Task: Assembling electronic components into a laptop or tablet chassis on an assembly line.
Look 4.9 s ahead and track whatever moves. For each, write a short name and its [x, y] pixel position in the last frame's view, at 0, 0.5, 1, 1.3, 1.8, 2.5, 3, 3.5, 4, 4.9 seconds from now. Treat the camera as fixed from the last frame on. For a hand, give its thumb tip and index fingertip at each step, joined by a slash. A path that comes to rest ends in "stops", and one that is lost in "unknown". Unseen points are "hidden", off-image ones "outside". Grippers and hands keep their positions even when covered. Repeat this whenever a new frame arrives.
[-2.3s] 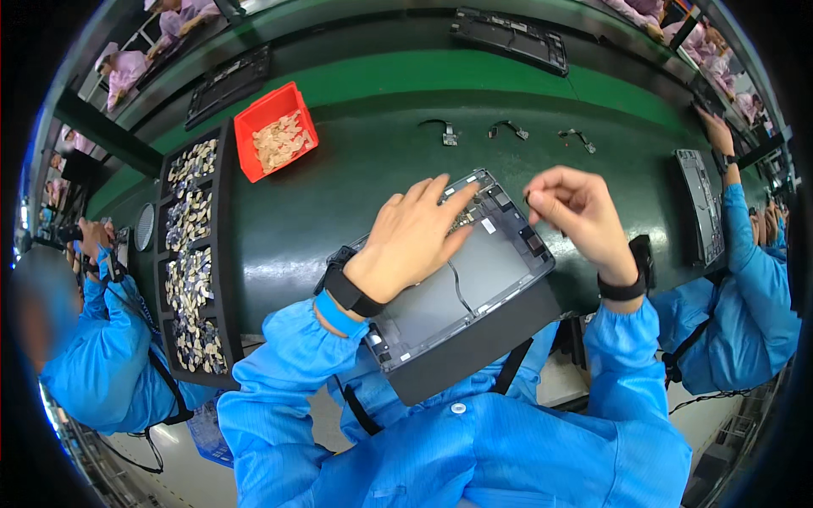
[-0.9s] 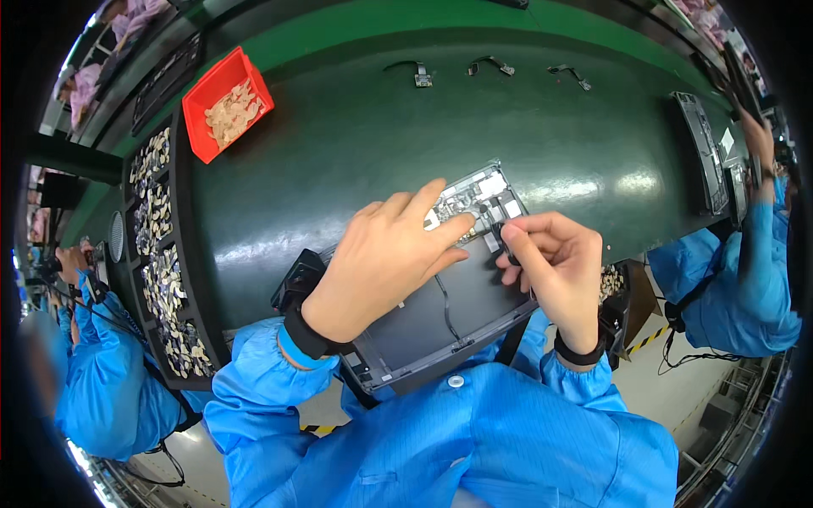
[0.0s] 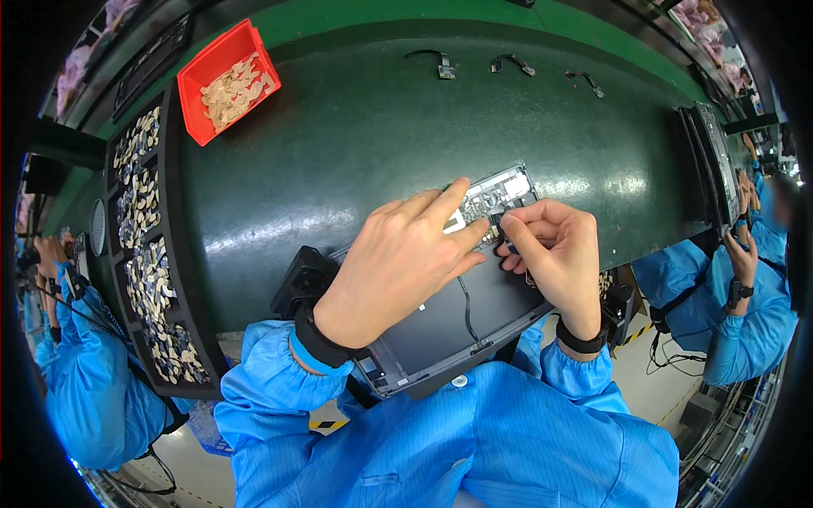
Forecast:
open gray laptop chassis: [442, 286] [442, 290] [439, 290] [441, 290] [437, 299] [497, 307] [517, 293] [535, 277] [532, 277] [443, 292]
black flex cable with connector: [500, 234] [501, 235] [499, 235] [500, 236] [517, 232] [533, 247] [536, 242] [531, 239] [532, 241] hidden
left hand: [477, 263]/[477, 226] [476, 263]/[476, 227] [474, 262]/[477, 226] [474, 261]/[481, 225] [474, 253]/[482, 221] [520, 264]/[533, 235] [517, 260]/[530, 240] [509, 259]/[524, 242] [512, 263]/[529, 245] [526, 347]/[542, 274]
right hand: [507, 218]/[506, 225] [505, 220]/[504, 226] [503, 221]/[502, 223] [504, 221]/[502, 224] [529, 208]/[531, 210] [546, 222]/[539, 211] [583, 208]/[572, 203] [575, 230]/[566, 229] [560, 244]/[555, 239] [550, 257]/[530, 244]

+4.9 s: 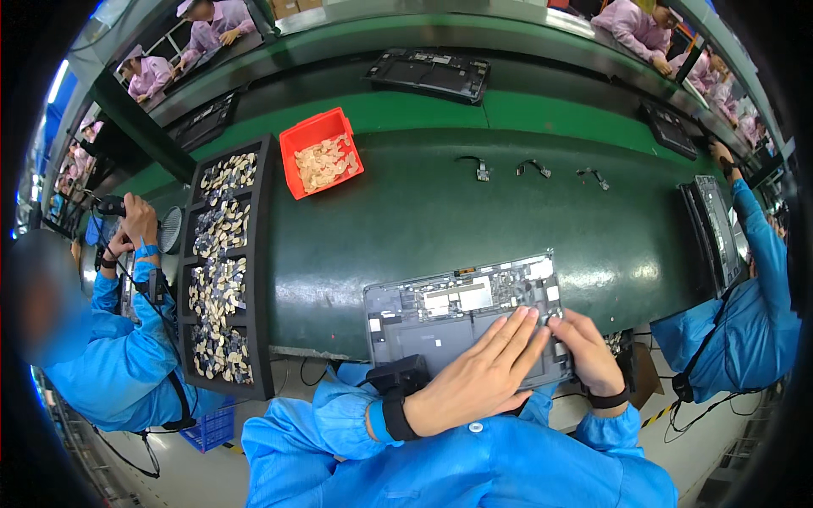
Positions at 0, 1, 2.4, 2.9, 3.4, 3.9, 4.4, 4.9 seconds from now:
open gray laptop chassis: [466, 324] [550, 100] stops
open gray laptop chassis: [429, 74] [409, 72] [500, 308] [500, 324] [499, 324] [500, 325] [500, 327] [505, 321]
black flex cable with connector: [478, 164] [478, 164] [574, 276] [564, 282] [559, 287] stops
left hand: [530, 392]/[545, 329] [438, 332]/[440, 315] [501, 294]/[509, 242] [526, 304]/[542, 278] [524, 306]/[536, 283] [525, 305]/[537, 282] [525, 305]/[540, 282] [512, 301]/[524, 278]
right hand: [555, 320]/[541, 312] [450, 73]/[471, 83] [565, 256]/[560, 251] [565, 275]/[564, 274] unknown

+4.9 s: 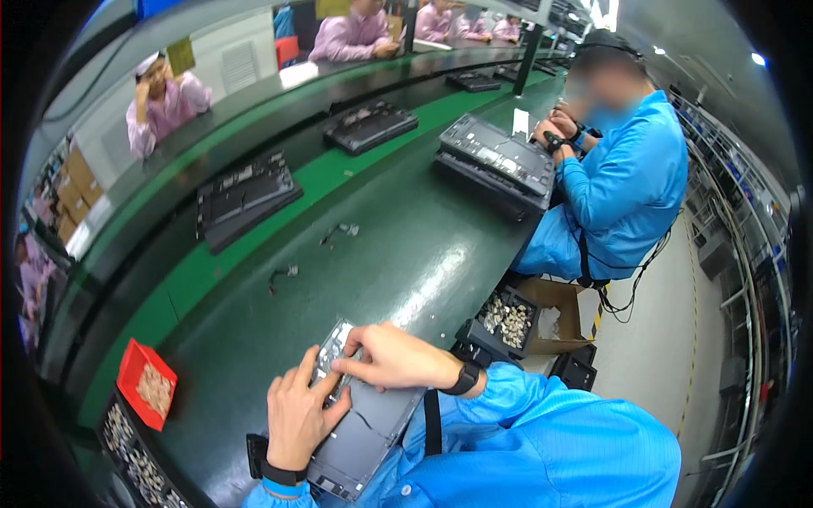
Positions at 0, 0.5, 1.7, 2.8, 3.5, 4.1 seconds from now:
open gray laptop chassis: [352, 413] [339, 412] [341, 388] [346, 410] [347, 410] [337, 402]
black flex cable with connector: [361, 367] [361, 365] hidden [379, 350] [380, 351] hidden
left hand: [343, 396]/[336, 372] [349, 385]/[337, 360] [369, 358]/[364, 350] [379, 366]/[377, 355] [383, 368]/[381, 357] [418, 416]/[370, 365]
right hand: [335, 363]/[350, 352] [351, 344]/[352, 341] [367, 294]/[362, 298] [390, 299]/[383, 300] [389, 298]/[383, 299] [382, 353]/[392, 341]

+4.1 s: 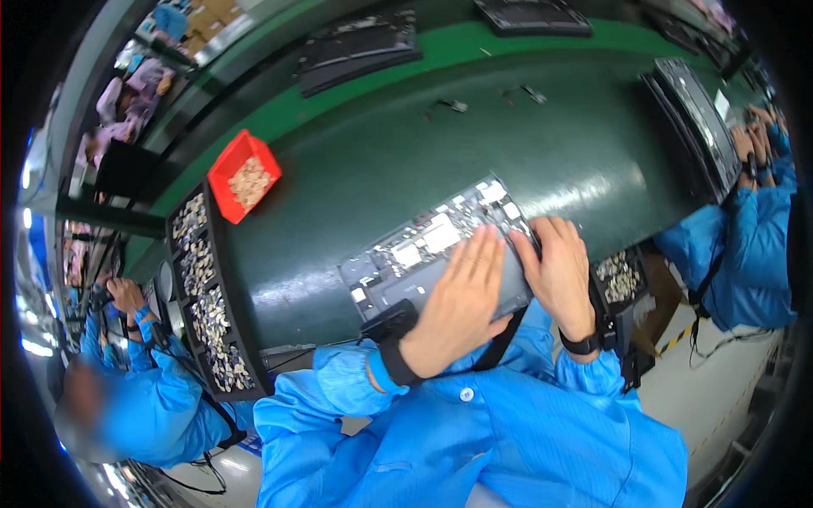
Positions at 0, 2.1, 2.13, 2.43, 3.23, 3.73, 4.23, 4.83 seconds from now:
open gray laptop chassis: [441, 260] [204, 143] stops
open gray laptop chassis: [533, 15] [531, 24] [530, 22] [481, 6] [414, 189] [387, 216] stops
black flex cable with connector: hidden hidden hidden hidden hidden hidden [317, 144] [334, 143]
left hand: [508, 318]/[500, 241] [419, 310]/[418, 293] [420, 309]/[419, 292] [409, 305]/[403, 286] [200, 254]/[191, 248] [168, 222]/[166, 219] [302, 139]/[315, 140] [323, 153]/[321, 139]
right hand: [517, 236]/[531, 231] [558, 23]/[580, 33] [563, 23]/[584, 29] outside [500, 204]/[498, 159] [350, 196]/[327, 174] [345, 163]/[326, 141] [347, 153]/[329, 145]

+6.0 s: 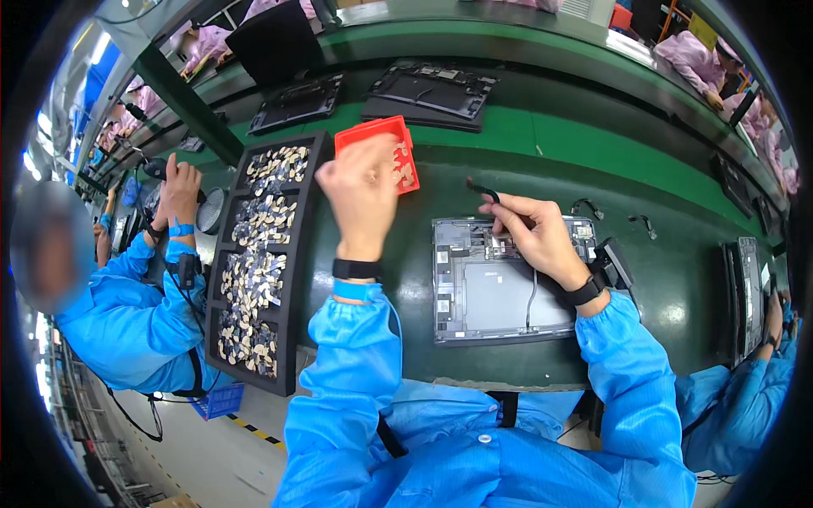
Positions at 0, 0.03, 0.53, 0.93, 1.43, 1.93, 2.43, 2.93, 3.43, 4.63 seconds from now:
open gray laptop chassis: [511, 279] [511, 279] [511, 279] [511, 279] [506, 338] [505, 341] [504, 341] [505, 341] [509, 342] [509, 334]
black flex cable with connector: [484, 190] [485, 188] [482, 204] [562, 229] [579, 324] [560, 320] [554, 322] [554, 321] [581, 315] [578, 322]
left hand: [386, 154]/[393, 139] [376, 153]/[378, 138] [480, 193]/[480, 196] [544, 246]/[543, 222] [524, 322]/[547, 297] [526, 328]/[537, 309] [525, 330]/[538, 309] [523, 327]/[540, 305] [550, 326]/[566, 301] [563, 336]/[572, 327]
right hand: [498, 212]/[485, 197] [498, 209]/[486, 193] [498, 213]/[487, 181] [573, 225]/[565, 211] [577, 313]/[578, 307] [563, 301]/[561, 305] [560, 304]/[558, 307] [558, 303]/[557, 307] [591, 300]/[592, 298] [598, 301]/[592, 297]

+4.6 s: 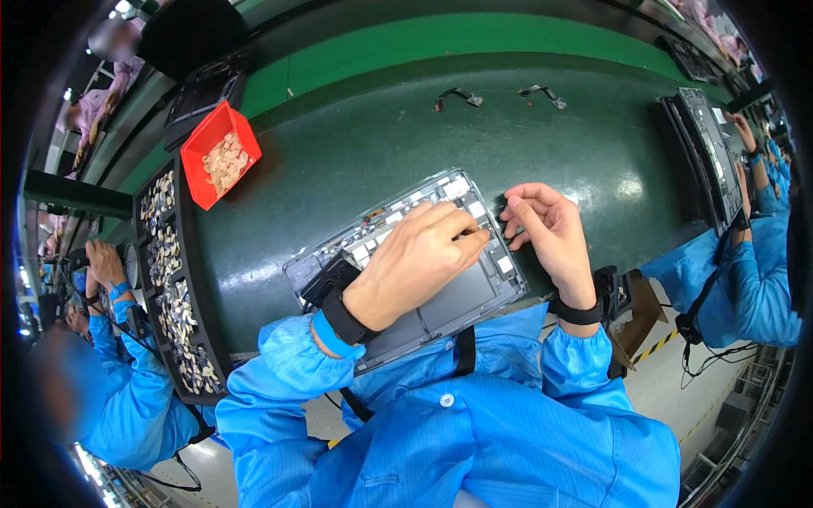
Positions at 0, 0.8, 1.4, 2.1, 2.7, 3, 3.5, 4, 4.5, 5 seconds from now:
open gray laptop chassis: [406, 271] [405, 267] [451, 3] [372, 6] stops
open gray laptop chassis: [709, 152] [709, 152] [709, 152] [704, 151] [698, 113] [491, 195] [405, 234] [399, 244] stops
black flex cable with connector: hidden hidden hidden hidden hidden hidden hidden hidden [389, 122] [356, 146]
left hand: [474, 255]/[481, 241] [489, 324]/[487, 252] [446, 345]/[436, 277] [445, 340]/[434, 272] [445, 353]/[439, 294] [242, 326]/[229, 313] [181, 299]/[178, 301] [171, 231]/[167, 213] [337, 130]/[339, 118] [341, 146]/[340, 124]
right hand: [511, 200]/[504, 197] [497, 238]/[498, 238] outside [726, 196]/[719, 227] [727, 214]/[728, 186] [586, 186]/[573, 166] [511, 212]/[511, 189] [360, 185]/[358, 196] [371, 89]/[368, 129] [358, 145]/[362, 175]

